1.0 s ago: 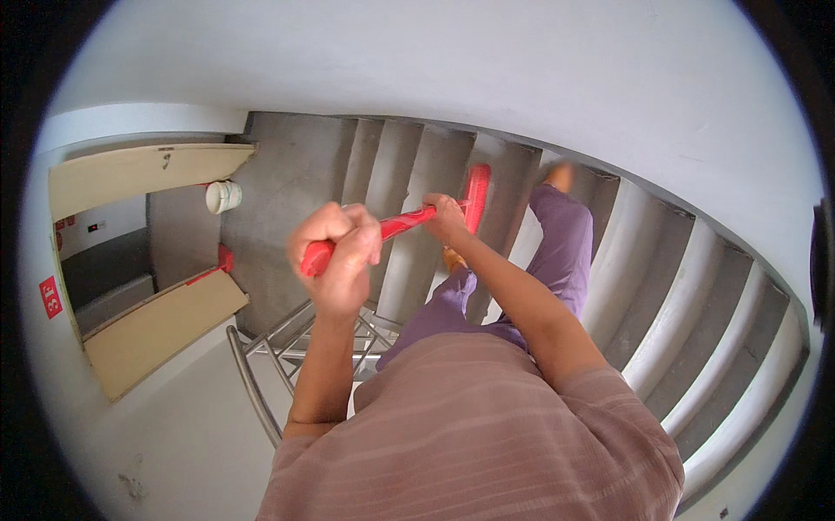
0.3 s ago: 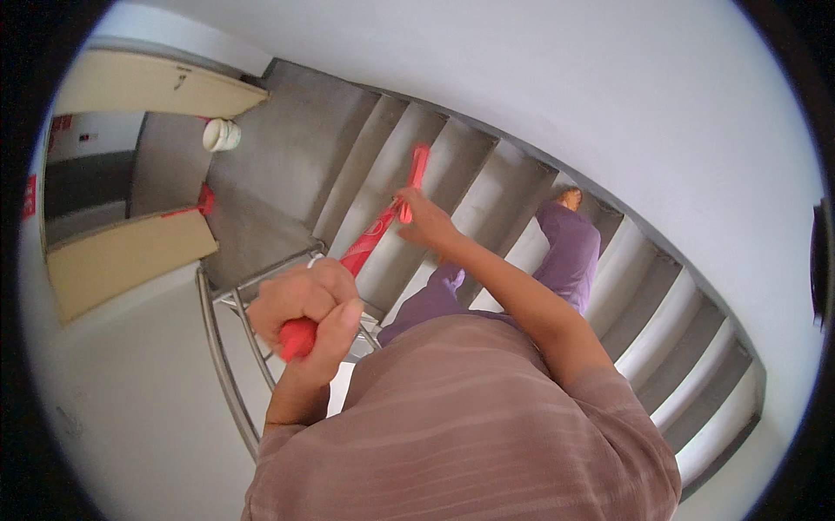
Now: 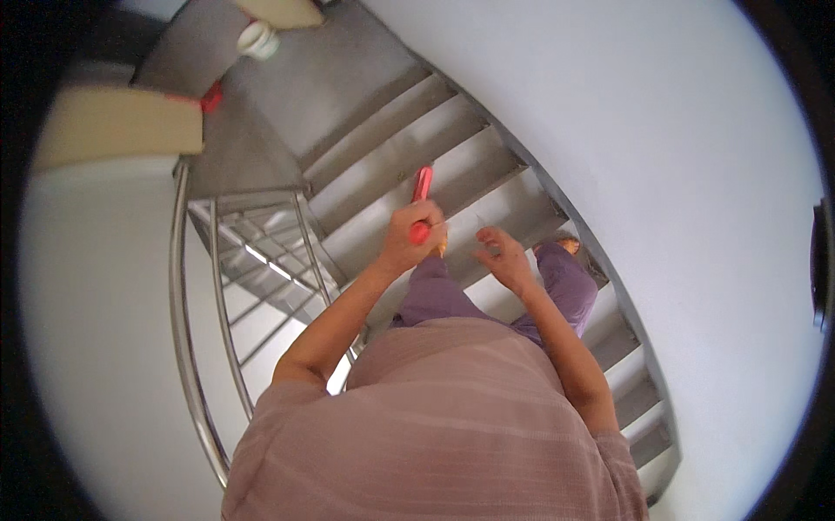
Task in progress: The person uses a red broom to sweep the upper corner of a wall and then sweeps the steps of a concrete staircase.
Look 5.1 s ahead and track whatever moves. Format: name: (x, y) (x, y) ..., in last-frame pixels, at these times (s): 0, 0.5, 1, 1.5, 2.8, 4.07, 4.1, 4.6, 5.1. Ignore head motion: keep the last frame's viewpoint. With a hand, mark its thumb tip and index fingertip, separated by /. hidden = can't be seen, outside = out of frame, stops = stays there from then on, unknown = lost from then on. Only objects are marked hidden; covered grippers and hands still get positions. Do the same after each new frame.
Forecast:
red broom: (420, 208) (460, 240) (406, 237) (425, 225) (463, 169) (391, 165) (383, 172) (395, 155) (413, 127)
left hand: (460, 233)/(447, 233) (503, 239)/(494, 237) (460, 223)/(449, 227) (470, 212)/(466, 214) (536, 163)/(518, 166) (428, 173)/(423, 174) (421, 179)/(415, 179) (440, 158)/(437, 158) (465, 130)/(461, 128)
right hand: (495, 259)/(495, 242) (492, 283)/(492, 270) (500, 206)/(491, 214) (483, 192)/(481, 200) (540, 163)/(534, 161) (460, 140)/(457, 139) (447, 147)/(445, 145) (428, 122)/(426, 121) (448, 97)/(444, 95)

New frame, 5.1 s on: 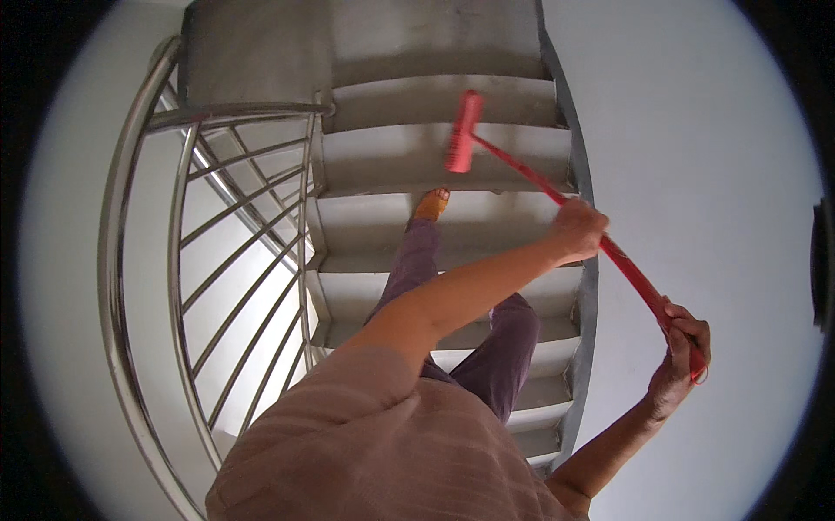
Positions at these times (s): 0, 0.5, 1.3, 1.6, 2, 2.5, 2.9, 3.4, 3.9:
red broom: (577, 216) (523, 198) (676, 307) (746, 279) (705, 221) (773, 196) (741, 195) (683, 275) (722, 250)
left hand: (614, 244)/(611, 239) (544, 215)/(542, 209) (670, 370)/(672, 350) (739, 318)/(732, 311) (708, 239)/(696, 235) (776, 207)/(764, 195) unknown
right hand: (691, 334)/(690, 328) (622, 259)/(621, 253) (705, 433)/(712, 429) (682, 373)/(707, 356) (642, 349)/(652, 336) (624, 185)/(645, 187) (664, 159)/(654, 163) (598, 228)/(588, 227) (653, 205)/(646, 207)

